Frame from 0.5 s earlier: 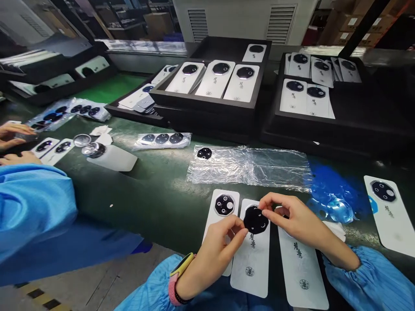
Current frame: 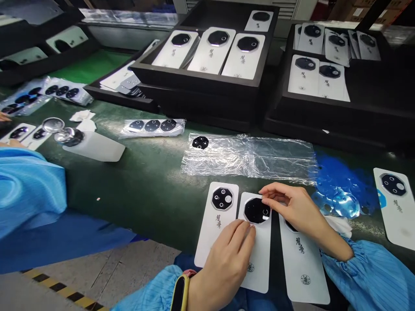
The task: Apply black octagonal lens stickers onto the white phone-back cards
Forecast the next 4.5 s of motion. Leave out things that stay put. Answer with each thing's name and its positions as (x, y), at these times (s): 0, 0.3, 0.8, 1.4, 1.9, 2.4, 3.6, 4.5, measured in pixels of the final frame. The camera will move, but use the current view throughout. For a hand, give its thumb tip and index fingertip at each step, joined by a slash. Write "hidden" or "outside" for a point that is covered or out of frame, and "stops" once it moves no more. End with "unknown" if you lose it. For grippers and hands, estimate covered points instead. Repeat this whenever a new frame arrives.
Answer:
white phone-back card: (255, 246) (255, 246) (255, 246) (255, 246) (255, 246) (255, 246) (255, 246) (261, 253)
black octagonal lens sticker: (257, 210) (255, 210) (255, 210) (255, 210) (255, 210) (255, 209) (254, 210) (264, 224)
left hand: (246, 241)/(258, 230) (243, 245)/(253, 229) (244, 242)/(253, 228) (245, 241)/(252, 228) (243, 242)/(253, 226) (242, 241)/(254, 226) (244, 244)/(253, 229) (248, 254)/(254, 235)
right hand: (263, 197)/(257, 196) (261, 198)/(256, 201) (261, 198)/(254, 201) (261, 198)/(255, 201) (263, 198)/(257, 203) (264, 197)/(257, 204) (264, 204)/(258, 211) (276, 207)/(279, 207)

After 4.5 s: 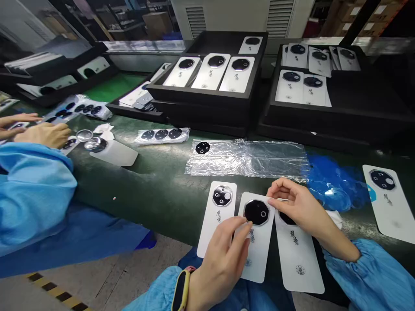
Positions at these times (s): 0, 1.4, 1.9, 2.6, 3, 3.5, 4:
white phone-back card: (255, 239) (256, 291) (256, 285) outside outside (256, 302) (251, 299)
black octagonal lens sticker: (256, 212) (256, 272) (258, 276) (258, 282) (256, 279) (252, 264) (249, 262)
left hand: (242, 237)/(248, 222) (238, 285)/(263, 277) (247, 282)/(273, 266) (245, 267)/(262, 286) (244, 260)/(260, 278) (244, 247)/(255, 264) (241, 241)/(250, 258)
right hand: (266, 197)/(269, 197) (266, 254)/(279, 243) (269, 261)/(285, 261) (287, 281)/(275, 276) (269, 285)/(288, 290) (258, 247)/(284, 275) (252, 253)/(282, 269)

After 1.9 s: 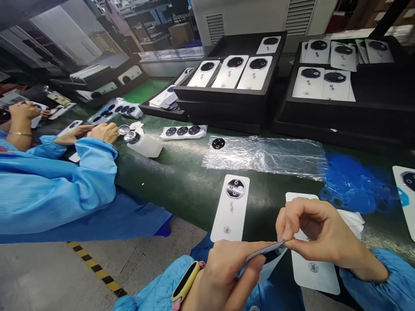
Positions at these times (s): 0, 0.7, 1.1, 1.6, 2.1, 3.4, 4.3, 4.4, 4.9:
white phone-back card: (267, 263) (272, 287) (270, 285) (267, 278) (262, 276) (261, 262) (257, 258) (252, 261) (250, 242)
black octagonal lens sticker: (270, 254) (269, 260) (268, 256) (264, 245) (261, 243) (259, 228) (258, 230) (256, 234) (252, 232)
left hand: (259, 257)/(285, 244) (258, 242)/(273, 264) (257, 236)/(271, 257) (257, 227)/(266, 247) (254, 222)/(262, 241) (255, 240)/(253, 260) (249, 243)/(242, 264) (246, 240)/(250, 256) (242, 239)/(262, 235)
right hand: (281, 242)/(297, 241) (298, 248)/(286, 252) (281, 257)/(298, 267) (271, 225)/(295, 258) (265, 234)/(293, 253) (267, 225)/(279, 236) (258, 219)/(269, 239) (257, 220)/(272, 242) (259, 216)/(266, 238)

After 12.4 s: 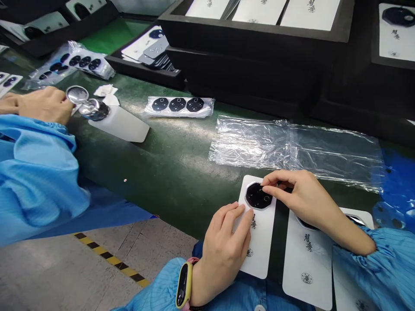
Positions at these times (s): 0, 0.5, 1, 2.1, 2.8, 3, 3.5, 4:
right hand: (262, 184)/(260, 191) (263, 183)/(261, 189) (262, 184)/(260, 189) (263, 182)/(259, 189) (267, 185)/(260, 191) (266, 185)/(259, 191) (273, 188)/(264, 199) (284, 213)/(268, 210)

